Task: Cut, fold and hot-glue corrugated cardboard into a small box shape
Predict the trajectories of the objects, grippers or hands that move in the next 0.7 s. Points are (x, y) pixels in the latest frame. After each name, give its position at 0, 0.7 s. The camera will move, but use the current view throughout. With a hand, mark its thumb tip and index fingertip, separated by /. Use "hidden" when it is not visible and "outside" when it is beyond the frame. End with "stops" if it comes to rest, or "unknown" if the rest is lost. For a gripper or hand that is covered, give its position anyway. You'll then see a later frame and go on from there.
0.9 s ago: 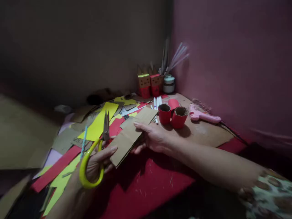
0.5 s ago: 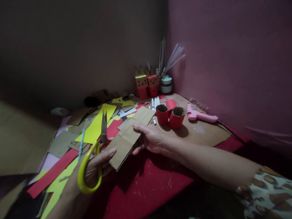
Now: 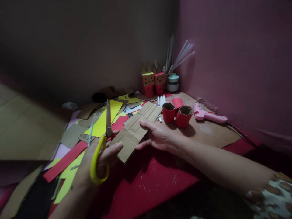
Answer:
left hand: (128, 144)/(123, 132) (126, 145)/(110, 148)

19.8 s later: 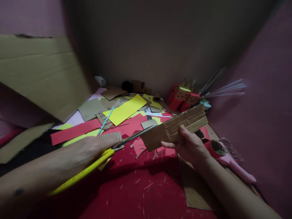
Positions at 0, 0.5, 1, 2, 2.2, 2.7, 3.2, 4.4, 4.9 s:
yellow and red handled scissors: hidden (109, 129) (120, 133) (141, 135) (152, 143) (134, 149) (125, 207) outside outside
corrugated cardboard strip: (174, 128) (175, 128) (176, 152) (162, 162) (170, 170) (179, 167) (204, 155) (186, 153) (188, 154)
right hand: (180, 126)/(175, 123) (180, 125)/(175, 118) (167, 150)/(158, 134) (174, 160)/(159, 147) (168, 164)/(161, 146) (179, 161)/(173, 150) (206, 154)/(210, 145) (187, 148)/(190, 140) (188, 148)/(193, 143)

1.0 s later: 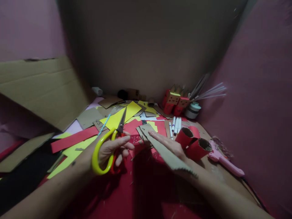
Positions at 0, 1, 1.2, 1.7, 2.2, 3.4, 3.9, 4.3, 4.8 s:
yellow and red handled scissors: (114, 137) (132, 137) (140, 143) (125, 149) (121, 207) (120, 217) outside (122, 210) (121, 210)
corrugated cardboard strip: (165, 151) (151, 160) (158, 166) (166, 163) (186, 150) (175, 152) stops
left hand: (134, 137)/(130, 149) (151, 151)/(144, 145) (160, 157)/(149, 153) (146, 153)/(142, 150) outside/(119, 185) outside/(121, 199) outside/(126, 201) outside/(126, 191) outside/(121, 187)
right hand: (158, 150)/(149, 136) (161, 157)/(150, 148) (155, 160)/(151, 147) (164, 157)/(161, 148) (187, 149)/(191, 141) (175, 147)/(178, 140) (176, 147)/(180, 142) stops

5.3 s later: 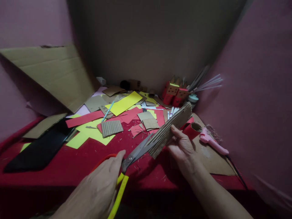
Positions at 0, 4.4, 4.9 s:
yellow and red handled scissors: (125, 167) (127, 137) (128, 142)
corrugated cardboard strip: (169, 130) (162, 130) (162, 135)
left hand: (114, 175)/(124, 152) (143, 146)/(133, 136) (134, 146)/(131, 131)
right hand: (170, 126)/(173, 124) (165, 127)/(167, 121) (160, 134)/(162, 130)

